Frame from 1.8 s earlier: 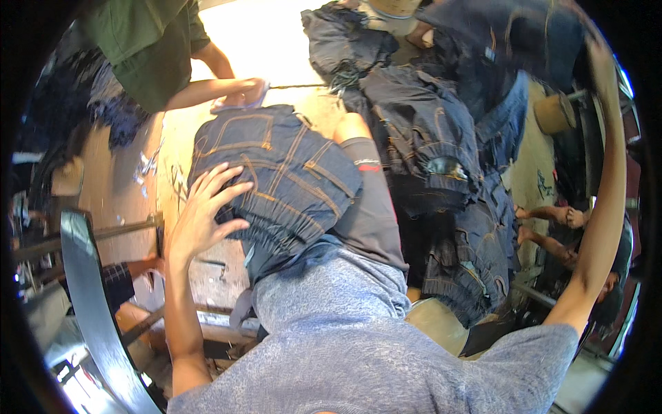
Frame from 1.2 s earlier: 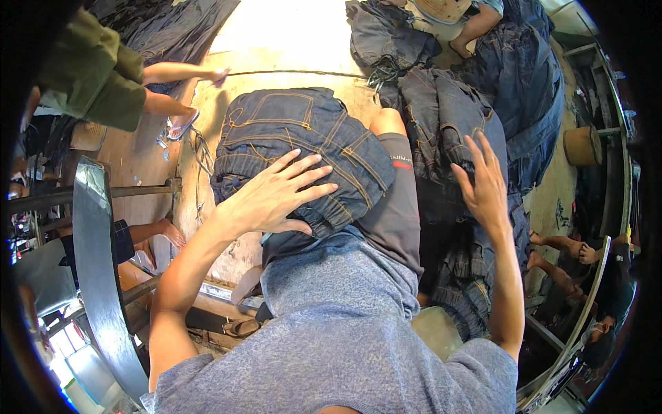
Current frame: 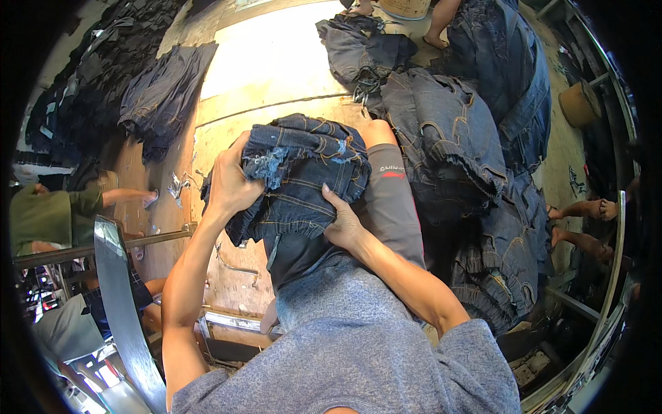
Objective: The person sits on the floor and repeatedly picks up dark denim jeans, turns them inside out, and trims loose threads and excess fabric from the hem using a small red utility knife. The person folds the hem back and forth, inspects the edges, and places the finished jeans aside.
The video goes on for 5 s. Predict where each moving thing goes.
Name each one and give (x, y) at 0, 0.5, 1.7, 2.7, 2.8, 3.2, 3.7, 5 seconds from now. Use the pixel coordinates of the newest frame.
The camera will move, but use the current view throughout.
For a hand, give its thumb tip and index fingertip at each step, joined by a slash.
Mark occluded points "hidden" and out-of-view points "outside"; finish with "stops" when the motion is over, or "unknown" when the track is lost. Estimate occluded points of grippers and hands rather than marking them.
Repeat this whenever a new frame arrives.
stack of dark denim jeans: (295, 176) (277, 109) (275, 206) (280, 212) stops
dark denim jeans: hidden hidden (288, 172) (264, 187) (261, 182) (279, 155) (432, 11) (457, 139)
left hand: (264, 168)/(266, 139) (239, 98)/(234, 77) (198, 284)/(183, 285) (199, 176)/(200, 185) (203, 169)/(203, 179) (220, 153)/(199, 145) (254, 253)/(249, 228) (248, 249)/(242, 214)
right hand: (321, 186)/(311, 188) (302, 101)/(288, 102) (250, 281)/(239, 220) (274, 141)/(268, 123) (273, 165)/(259, 135) (271, 104)/(277, 99) unknown

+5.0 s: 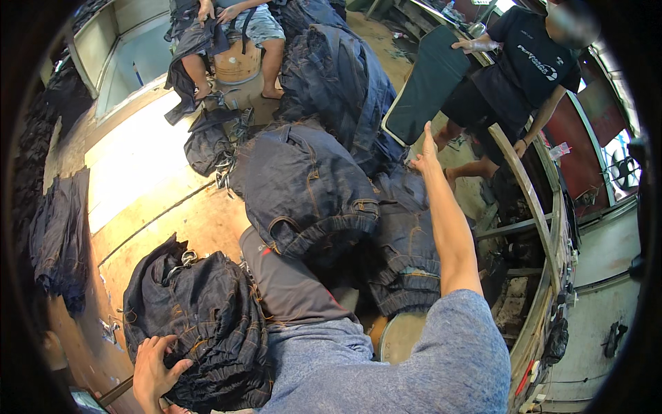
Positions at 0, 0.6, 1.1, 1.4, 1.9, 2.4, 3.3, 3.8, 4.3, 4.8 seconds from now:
dark green padded board: (426, 85) (433, 86) (244, 84) (169, 260) (209, 260) (435, 152) (513, 190) (530, 148) hidden hidden
left hand: (192, 369)/(171, 341) (194, 369)/(173, 342) (109, 299)/(106, 271) (93, 343)/(106, 294) (106, 316)/(104, 304) (168, 280)/(163, 269) (169, 340)/(155, 318) (193, 380)/(172, 351) (186, 372)/(169, 353) (177, 344)/(158, 337)
right hand: (427, 121)/(425, 140) (437, 113)/(419, 126) (328, 123)/(335, 149) (287, 154)/(298, 152) (294, 193)/(288, 187) (429, 221)/(423, 207) (496, 171)/(483, 168) (506, 145)/(503, 140) (216, 296)/(208, 286) (203, 301)/(202, 298)

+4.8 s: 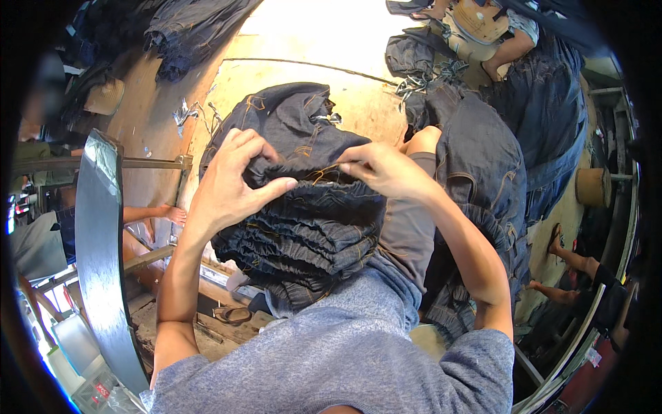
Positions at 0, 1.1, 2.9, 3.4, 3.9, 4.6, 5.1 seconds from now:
dark denim jeans: (300, 145) (388, 84) (479, 165) stops
dark denim jeans: hidden hidden (392, 131) (617, 237) (496, 296) (484, 283) (484, 283)
dark denim jeans: hidden hidden hidden (329, 189) (329, 189) (291, 176) (314, 195)
left hand: (282, 185)/(268, 161) (290, 170)/(282, 106) (363, 185)/(366, 128) (353, 199)/(360, 153) (322, 207)/(335, 155) (249, 228)/(243, 208) (312, 222)/(307, 187)
right hand: (342, 171)/(338, 166) (446, 37)/(444, 37) (411, 106)/(407, 92) unknown

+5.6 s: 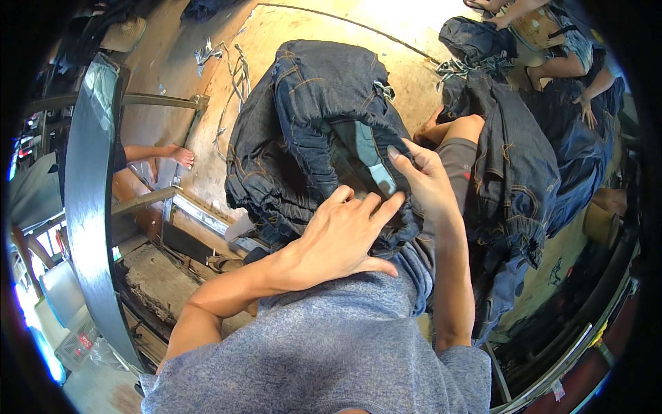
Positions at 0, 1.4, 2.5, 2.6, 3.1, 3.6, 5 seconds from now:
dark denim jeans: (341, 140) hidden (519, 297) stops
dark denim jeans: hidden (406, 154) (335, 132) (333, 138) (350, 152) (359, 145) (606, 193)
left hand: (391, 276)/(392, 197) outside (271, 212)/(273, 173) (274, 198)/(267, 170) (324, 182)/(343, 127) (353, 188)/(378, 174) (270, 222)/(269, 187)

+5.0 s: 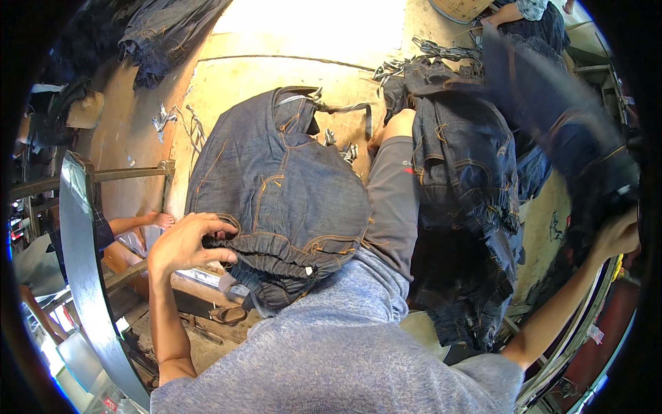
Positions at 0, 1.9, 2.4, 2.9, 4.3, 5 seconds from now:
dark denim jeans: (564, 129) (484, 255) hidden hidden hidden hidden
dark denim jeans: (279, 186) (563, 145) (454, 143) stops
dark denim jeans: hidden (288, 191) (288, 191) (272, 191) (294, 159) (508, 84)
left hand: (234, 263)/(229, 233) (225, 240)/(234, 214) (224, 256)/(234, 217) (238, 198)/(239, 189) (336, 227)/(353, 198) (274, 203)/(261, 172)

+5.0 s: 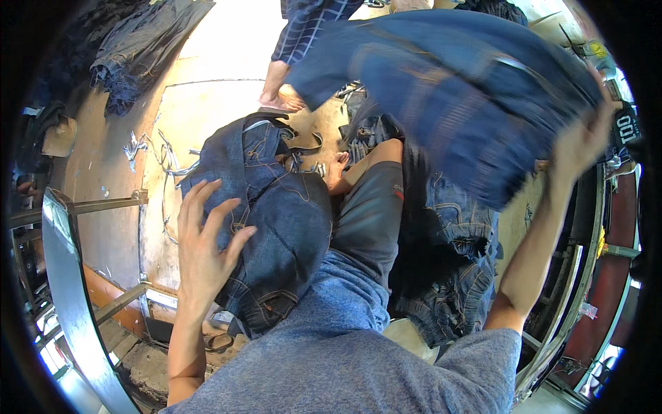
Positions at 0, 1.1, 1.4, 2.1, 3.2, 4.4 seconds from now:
dark denim jeans: (465, 93) (415, 170) (415, 170) (415, 170) (415, 170) hidden
dark denim jeans: (267, 217) (250, 231) (261, 239) (278, 193) (295, 180) (454, 168)
left hand: (247, 231)/(232, 202) (221, 265)/(219, 252) (270, 225)/(264, 209) (339, 275)/(342, 254) (331, 263)/(343, 228) (204, 284)/(210, 266)
right hand: (581, 96)/(585, 71) (302, 228)/(306, 192) (297, 224)/(281, 201) (340, 187)/(326, 163) (353, 153)/(345, 136) (512, 239)/(511, 200)

